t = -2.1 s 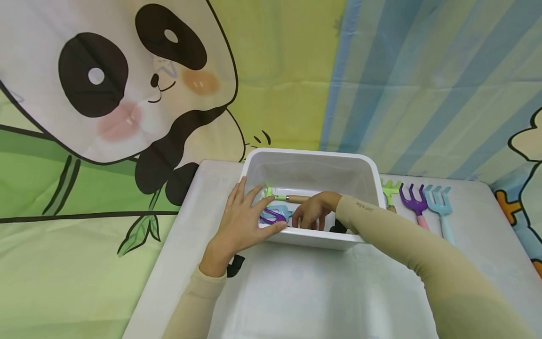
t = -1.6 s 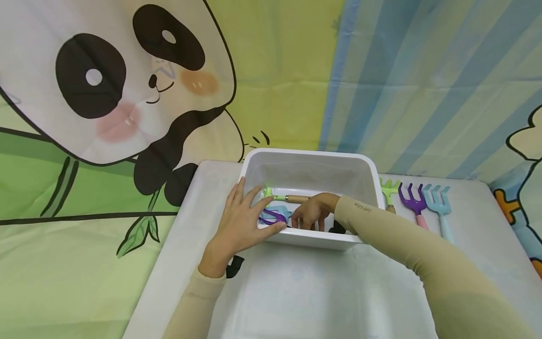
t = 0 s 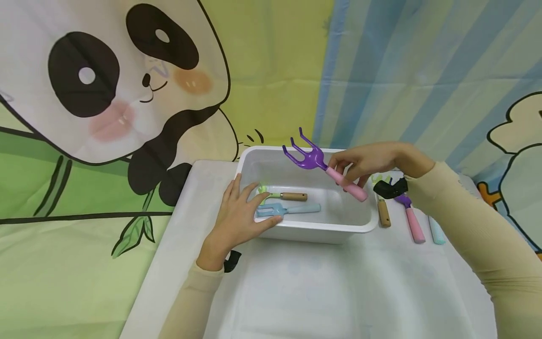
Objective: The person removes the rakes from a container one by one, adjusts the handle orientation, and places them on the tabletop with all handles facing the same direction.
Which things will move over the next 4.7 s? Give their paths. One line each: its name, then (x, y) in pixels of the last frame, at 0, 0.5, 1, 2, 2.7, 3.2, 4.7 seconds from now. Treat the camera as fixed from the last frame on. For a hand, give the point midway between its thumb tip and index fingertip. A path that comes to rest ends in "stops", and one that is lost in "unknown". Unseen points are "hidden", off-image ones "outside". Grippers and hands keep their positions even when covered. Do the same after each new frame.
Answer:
purple rake with pink handle: (326, 169) (374, 171) (404, 197) (397, 259) (396, 266) (397, 267) (394, 263)
right hand: (335, 180) (382, 184) (408, 211) (398, 272) (397, 281) (398, 280) (349, 176)

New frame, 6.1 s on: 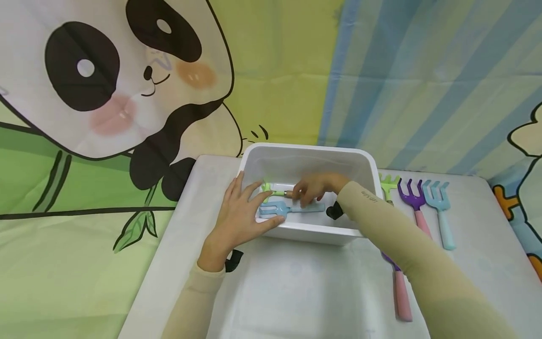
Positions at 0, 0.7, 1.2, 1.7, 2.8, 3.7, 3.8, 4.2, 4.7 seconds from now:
light blue rake: (291, 209) (290, 220) (287, 221) (289, 220) (304, 194) (339, 177) (346, 177) (386, 189) (422, 224)
right hand: (296, 205) (292, 226) (292, 230) (297, 229) (307, 199) (345, 184) (352, 185) (392, 197) (426, 234)

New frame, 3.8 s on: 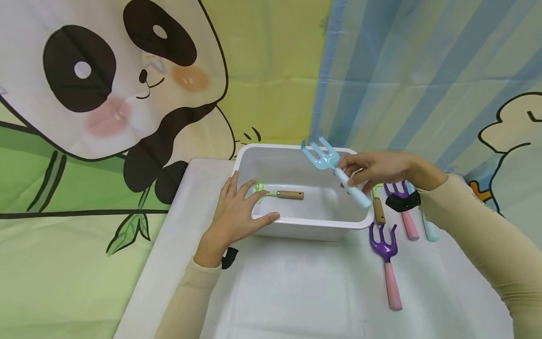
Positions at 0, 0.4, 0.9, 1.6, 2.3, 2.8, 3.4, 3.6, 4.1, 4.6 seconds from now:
light blue rake: (337, 170) (373, 180) (407, 212) (422, 248) (428, 273) (429, 278) (425, 275) stops
right hand: (342, 180) (378, 190) (411, 224) (423, 260) (429, 284) (430, 288) (438, 264) (433, 245) (397, 200) (339, 167)

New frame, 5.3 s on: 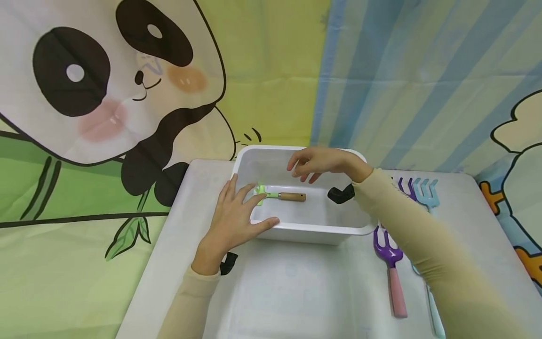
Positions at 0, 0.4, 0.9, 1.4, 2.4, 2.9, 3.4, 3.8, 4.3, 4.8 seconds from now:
green rake with wooden handle: (280, 196) (280, 196) (278, 195) (279, 201) (283, 206) (285, 196) (298, 186) (308, 184) (331, 179) (371, 186)
right hand: (289, 172) (278, 183) (282, 191) (285, 204) (287, 211) (289, 201) (303, 192) (314, 189) (337, 186) (377, 195)

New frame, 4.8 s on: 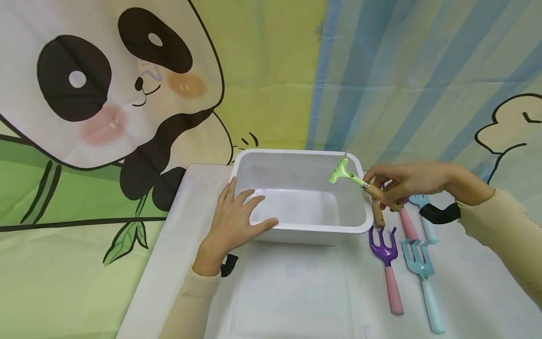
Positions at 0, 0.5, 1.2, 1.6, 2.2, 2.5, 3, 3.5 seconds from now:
green rake with wooden handle: (366, 186) (398, 211) (446, 252) (459, 269) (454, 277) stops
right hand: (372, 194) (403, 219) (448, 263) (463, 282) (458, 290) (456, 287) (455, 286) (455, 279)

